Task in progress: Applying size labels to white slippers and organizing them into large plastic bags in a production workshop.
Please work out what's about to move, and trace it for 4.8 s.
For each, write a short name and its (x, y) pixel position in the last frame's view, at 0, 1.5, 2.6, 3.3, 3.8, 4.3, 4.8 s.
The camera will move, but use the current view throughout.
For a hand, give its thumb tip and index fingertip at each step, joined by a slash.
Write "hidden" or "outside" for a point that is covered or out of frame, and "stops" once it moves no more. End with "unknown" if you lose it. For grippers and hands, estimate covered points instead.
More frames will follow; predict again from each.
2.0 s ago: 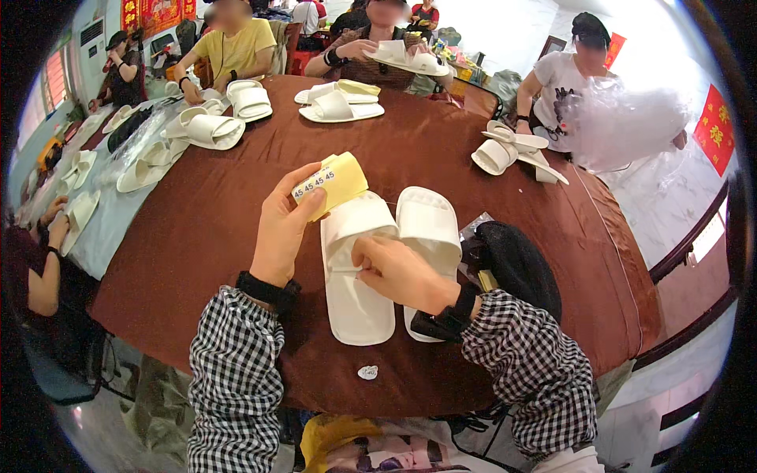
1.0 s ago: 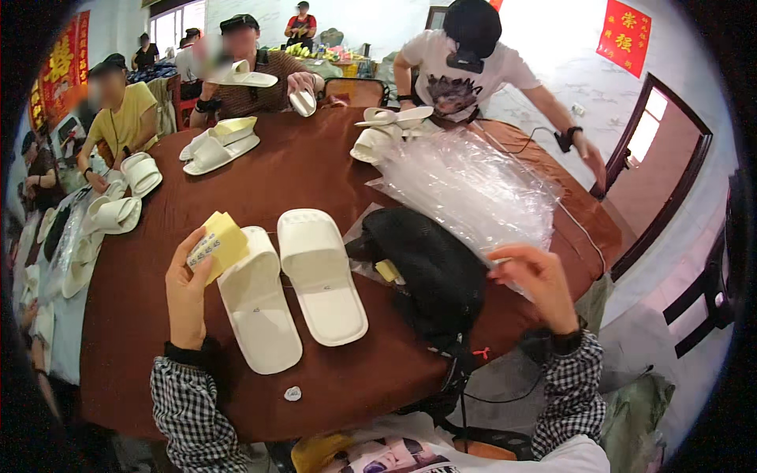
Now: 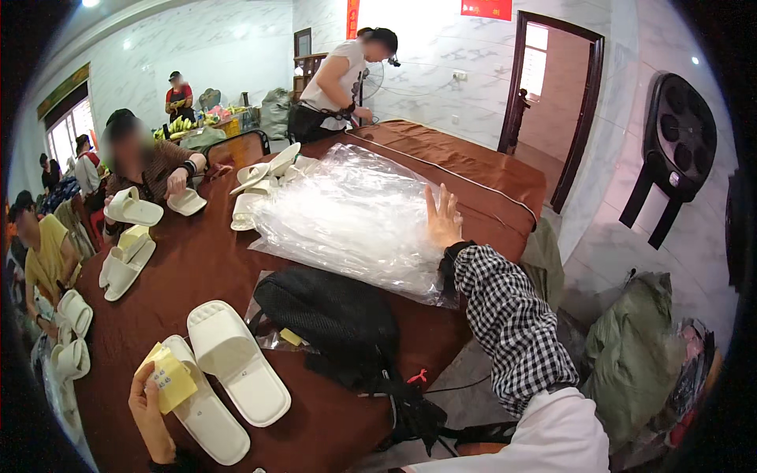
yellow size label sheets: (168, 377) (171, 381) (177, 383) (204, 375) (201, 378) (199, 379) (189, 398)
stack of large clear plastic bags: (352, 222) (326, 212) hidden hidden hidden hidden hidden
left hand: (149, 379)/(152, 364) (160, 388)/(161, 372) (176, 391)/(173, 372) (222, 406)/(218, 387) (224, 416)/(221, 396) (225, 414)/(222, 395) (196, 420)/(192, 396)
right hand: (412, 232)/(429, 187) (408, 199)/(410, 176) unknown

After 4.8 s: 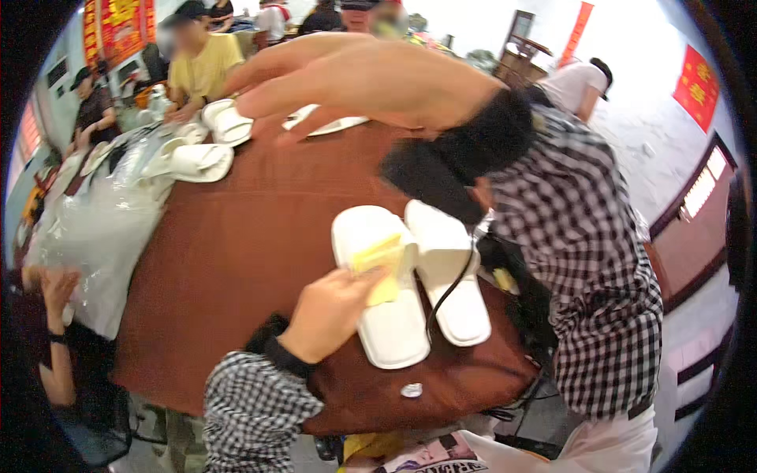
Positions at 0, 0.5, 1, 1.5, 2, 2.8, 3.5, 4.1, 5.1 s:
yellow size label sheets: (376, 270) (353, 205) (356, 213) (360, 217) (361, 216) (330, 205) (428, 258) (449, 223) (438, 244)
white slide slipper: (381, 287) (381, 287) (381, 287) (381, 287) (382, 289) (344, 276) (362, 275) (335, 279) (136, 227)
white slide slipper: (448, 273) (448, 273) (448, 273) (448, 273) (448, 273) (404, 286) (423, 305) (402, 271) (181, 203)
left hand: (362, 294)/(383, 269) (341, 221)/(356, 201) (368, 248)/(354, 204) (373, 253)/(360, 205) (373, 255)/(359, 205) (325, 247)/(335, 194) (400, 300)/(428, 242) (416, 336)/(424, 299) (170, 242)/(170, 223)
right hand: (253, 118)/(238, 110) (497, 268)/(487, 259) (475, 299)/(462, 289) (417, 317)/(389, 297) (425, 310)/(397, 297) (427, 274)/(424, 237) (445, 257)/(435, 220) (469, 228)/(457, 215) (458, 239)/(448, 231)

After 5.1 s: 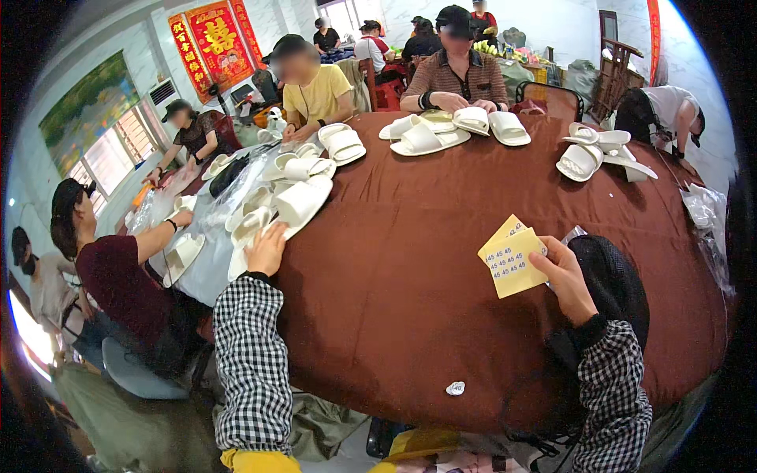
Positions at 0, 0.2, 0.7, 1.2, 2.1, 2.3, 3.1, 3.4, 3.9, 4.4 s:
yellow size label sheets: (513, 257) (513, 261) (501, 262) (504, 245) (490, 257) (493, 263) (478, 275) (478, 277) (479, 280) (484, 281)
white slide slipper: (253, 222) (247, 210) (252, 207) hidden hidden hidden hidden hidden hidden hidden
white slide slipper: (296, 208) (268, 207) (258, 226) hidden hidden hidden hidden hidden hidden hidden
white slipper with size 36 sticker: hidden hidden hidden hidden hidden hidden hidden hidden (697, 262) (663, 251)
white slide slipper: hidden hidden hidden hidden hidden hidden hidden hidden (693, 274) (657, 264)
clear plastic slipper bag: hidden hidden hidden hidden hidden hidden hidden (727, 278) (673, 265) (656, 250)
left hand: (283, 238)/(285, 223) (267, 232)/(264, 223) (348, 234)/(346, 215) (494, 273)/(499, 216) (475, 274)/(463, 207) (469, 276)/(490, 239) (467, 282)/(475, 264) (465, 282)/(473, 267) (459, 293)/(480, 273) (465, 291)/(485, 273)
right hand: (531, 253)/(525, 245) (530, 257)/(525, 250) (518, 258)/(512, 250) (515, 246)/(512, 251) (515, 255)/(524, 242) (518, 257)/(524, 240) (706, 312)/(712, 304) (709, 285)/(715, 277) (719, 227)/(716, 216) (676, 258)/(669, 267)

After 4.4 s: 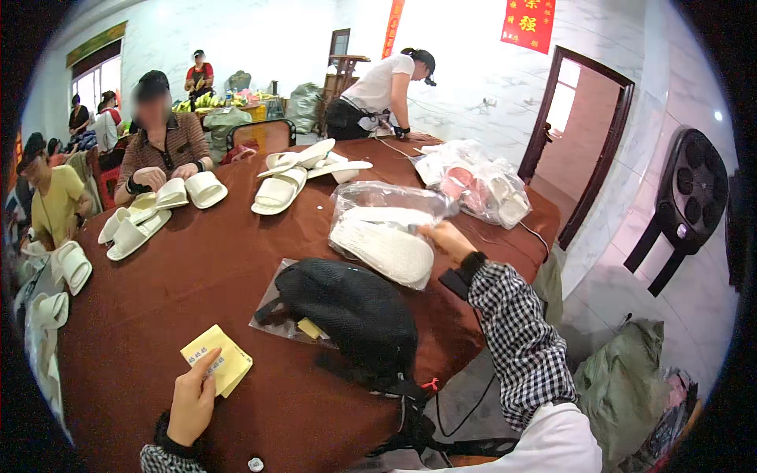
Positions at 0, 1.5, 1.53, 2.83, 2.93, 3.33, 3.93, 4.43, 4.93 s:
yellow size label sheets: (218, 361) (212, 353) (209, 352) (140, 332) (132, 333) (126, 329) (111, 325) (139, 318) (149, 315)
white slipper with size 36 sticker: (383, 236) (302, 231) (302, 231) (245, 201) (206, 287) (215, 374) (171, 387) (197, 388) (213, 378)
white slide slipper: (382, 252) (309, 234) (309, 234) (263, 202) (221, 288) (222, 302) (231, 336) (252, 354) (256, 348)
clear plastic slipper bag: (388, 232) (440, 221) (440, 222) (439, 248) stops
left hand: (208, 378)/(215, 353) (203, 369)/(211, 341) (201, 368)/(209, 340) (139, 342)/(149, 319) (127, 339)/(143, 319) (187, 361)/(132, 321) (147, 373)/(118, 327) (173, 369)/(147, 321) (190, 364)/(157, 316)
right hand: (420, 224)/(417, 234) (488, 243)/(468, 241) (488, 234)/(468, 230) (268, 180)/(261, 175) (223, 274)/(215, 249) (251, 296)/(240, 275) (233, 332)/(228, 299) (263, 351)/(261, 312) (274, 339)/(267, 319)

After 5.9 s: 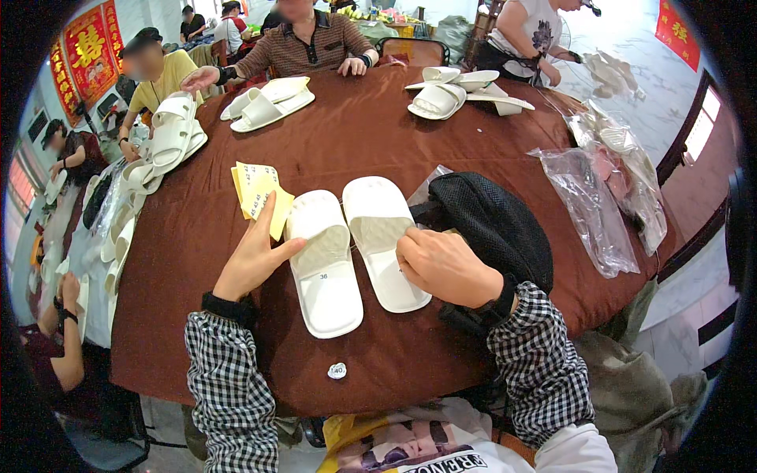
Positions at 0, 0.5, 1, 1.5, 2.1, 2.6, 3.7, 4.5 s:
yellow size label sheets: (263, 196) (263, 196) (264, 193) (266, 193) (275, 190) (304, 205) (336, 191) (338, 228)
small size 40 sticker: (388, 277) (397, 281) (324, 369) (327, 371) (333, 372) stops
left hand: (304, 242)/(272, 194) (302, 243)/(271, 195) (306, 240)/(275, 190) (308, 240)/(276, 192) (276, 215)/(284, 184) (301, 230)/(300, 176) (300, 219)/(302, 184) (339, 254)/(339, 213)
right hand: (405, 263)/(412, 257) (403, 276)/(407, 269) (346, 372)/(343, 353) (342, 373)/(341, 357) (349, 375)/(341, 360) (340, 367)/(335, 351) (396, 198)/(393, 186) (370, 231)/(370, 216)

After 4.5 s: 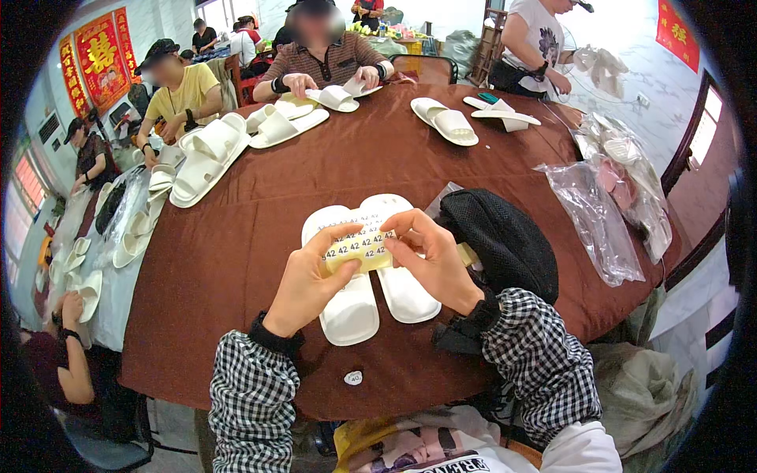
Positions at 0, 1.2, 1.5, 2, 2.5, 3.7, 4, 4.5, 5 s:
yellow size label sheets: (357, 242) (363, 260) (328, 221) (309, 211) stops
small size 42 sticker: hidden (376, 247) (407, 243) (411, 266) (408, 268) stops
left hand: (358, 267)/(358, 229) (359, 265)/(364, 246) (332, 239)/(331, 210) (317, 229)/(312, 198) stops
right hand: (388, 245)/(387, 232) (388, 260)/(390, 250) (411, 243)/(414, 240) (416, 264)/(416, 261) (414, 264)/(415, 258) (416, 269)/(416, 261) (427, 284)/(416, 275) stops

